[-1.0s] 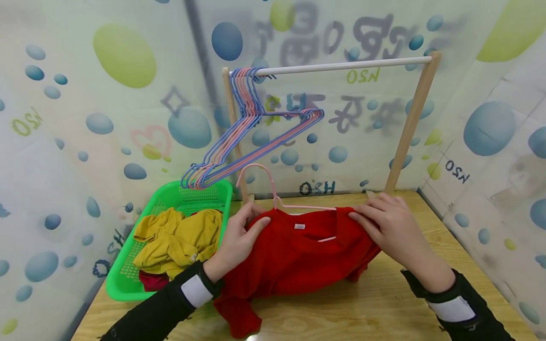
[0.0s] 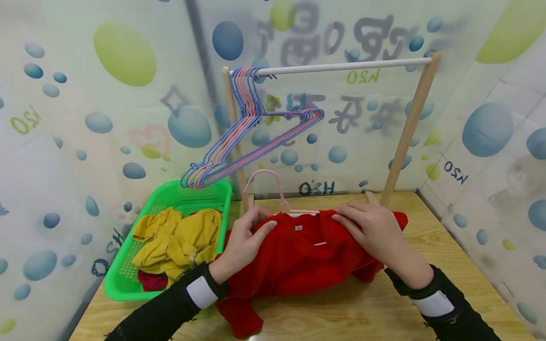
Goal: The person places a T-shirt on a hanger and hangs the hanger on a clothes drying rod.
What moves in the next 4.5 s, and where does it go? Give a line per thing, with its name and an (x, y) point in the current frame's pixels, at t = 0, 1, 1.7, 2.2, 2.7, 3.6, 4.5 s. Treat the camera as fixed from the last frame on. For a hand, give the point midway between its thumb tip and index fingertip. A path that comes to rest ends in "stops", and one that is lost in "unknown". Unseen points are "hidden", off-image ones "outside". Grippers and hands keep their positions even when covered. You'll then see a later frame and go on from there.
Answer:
red T-shirt: (300, 261) (307, 264) (309, 266) (310, 267) (310, 267) (312, 263) (313, 261)
pink hanger: (284, 207) (295, 211) (301, 214) (309, 217) (319, 215) (333, 207) (350, 201)
left hand: (281, 222) (290, 224) (296, 227) (304, 229) (306, 231) (249, 237) (260, 218)
right hand: (342, 217) (333, 220) (330, 223) (332, 224) (341, 224) (358, 218) (370, 217)

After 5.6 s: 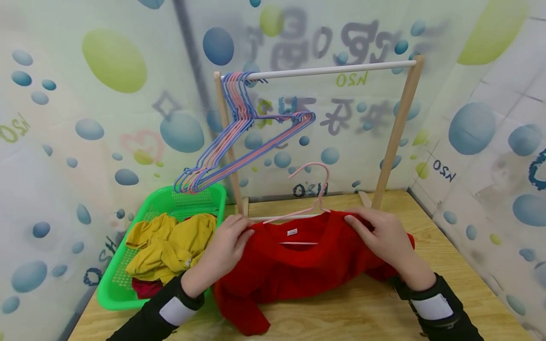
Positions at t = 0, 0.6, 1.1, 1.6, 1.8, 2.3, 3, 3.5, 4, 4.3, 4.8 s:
red T-shirt: (307, 265) (310, 259) (316, 258) (316, 256) (314, 258) (312, 259) (309, 259) (315, 254) (317, 249) (315, 253) (312, 260)
pink hanger: (318, 205) (304, 197) (300, 194) (294, 191) (297, 193) (302, 195) (316, 192) (341, 187) (349, 182) (337, 186) (316, 195)
left hand: (262, 230) (251, 229) (251, 229) (248, 227) (247, 227) (251, 227) (252, 222) (237, 219) (242, 212) (250, 206) (269, 219)
right hand: (353, 218) (392, 218) (425, 215) (432, 218) (426, 222) (414, 215) (384, 225) (405, 219) (409, 217) (397, 219) (383, 221)

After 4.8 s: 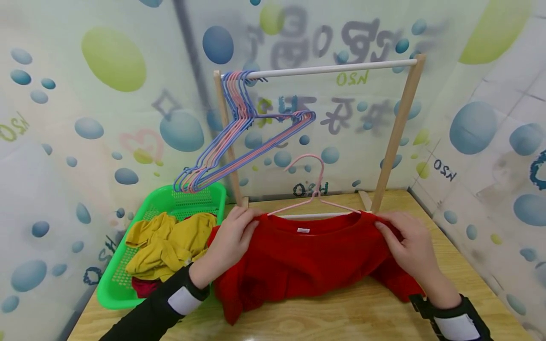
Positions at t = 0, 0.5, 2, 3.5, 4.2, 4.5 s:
red T-shirt: (311, 260) (311, 259) (306, 261) (363, 215) (380, 188) (380, 189)
pink hanger: (316, 194) (304, 193) (309, 194) (408, 139) (425, 93) (403, 96)
left hand: (269, 218) (258, 218) (258, 218) (265, 238) stops
right hand: (383, 221) (399, 216) (373, 228) (451, 198) (469, 153) (457, 144)

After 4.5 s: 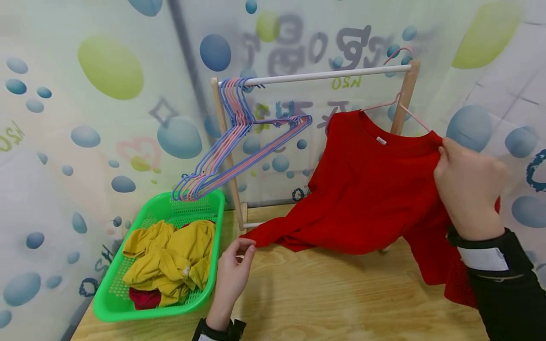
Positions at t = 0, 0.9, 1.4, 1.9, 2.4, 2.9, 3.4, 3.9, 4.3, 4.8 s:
pink hanger: (398, 99) (382, 112) stops
blue hanger: hidden hidden hidden hidden (254, 128) (252, 127) (252, 126) (260, 126) (269, 125) (295, 162)
left hand: (262, 245) (255, 246) (245, 244) (239, 243) (238, 241) (242, 244) (240, 243) (238, 241) stops
right hand: (453, 146) (436, 149) (386, 148) (278, 174) (233, 165) (224, 159) (226, 158) (237, 145) (249, 143) (279, 193)

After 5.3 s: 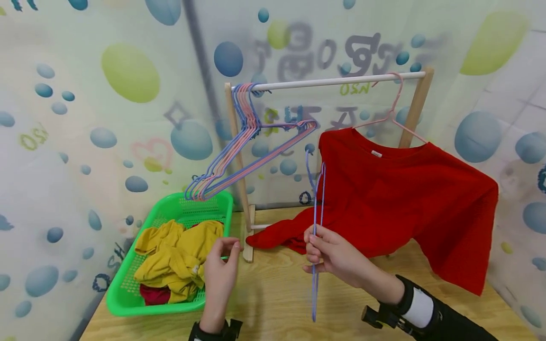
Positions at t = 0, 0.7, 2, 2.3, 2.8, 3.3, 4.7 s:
blue hanger: (317, 201) (330, 216) (349, 217) (349, 217) (354, 219) (356, 218) (377, 211)
yellow T-shirt: (178, 258) (178, 258) (190, 256) (190, 256) (184, 255) (175, 256) (277, 230)
left hand: (244, 241) (170, 228) (193, 253) (195, 248) (175, 238) (171, 238) (272, 185)
right hand: (313, 238) (346, 256) (379, 245) (378, 246) (381, 249) (383, 249) (399, 244)

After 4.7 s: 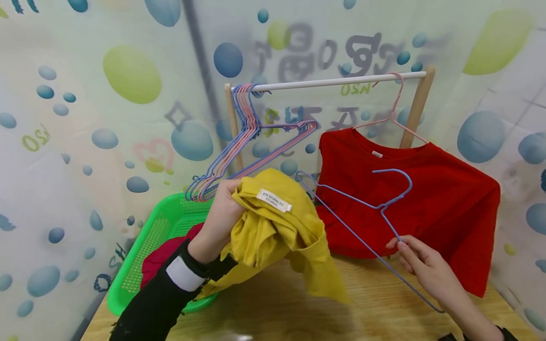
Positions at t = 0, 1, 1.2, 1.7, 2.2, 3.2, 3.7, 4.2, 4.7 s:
blue hanger: (377, 212) (390, 212) (387, 216) (383, 219) (386, 218) (383, 238) (383, 244) (389, 242) (388, 239)
yellow T-shirt: (275, 232) (307, 249) (306, 254) (298, 257) (292, 253) (291, 254) (287, 251) (289, 255) (287, 258)
left hand: (270, 187) (296, 209) (289, 218) (279, 222) (273, 215) (257, 212) (249, 202) (248, 198) (253, 207)
right hand: (399, 246) (411, 249) (408, 252) (406, 255) (408, 254) (411, 269) stops

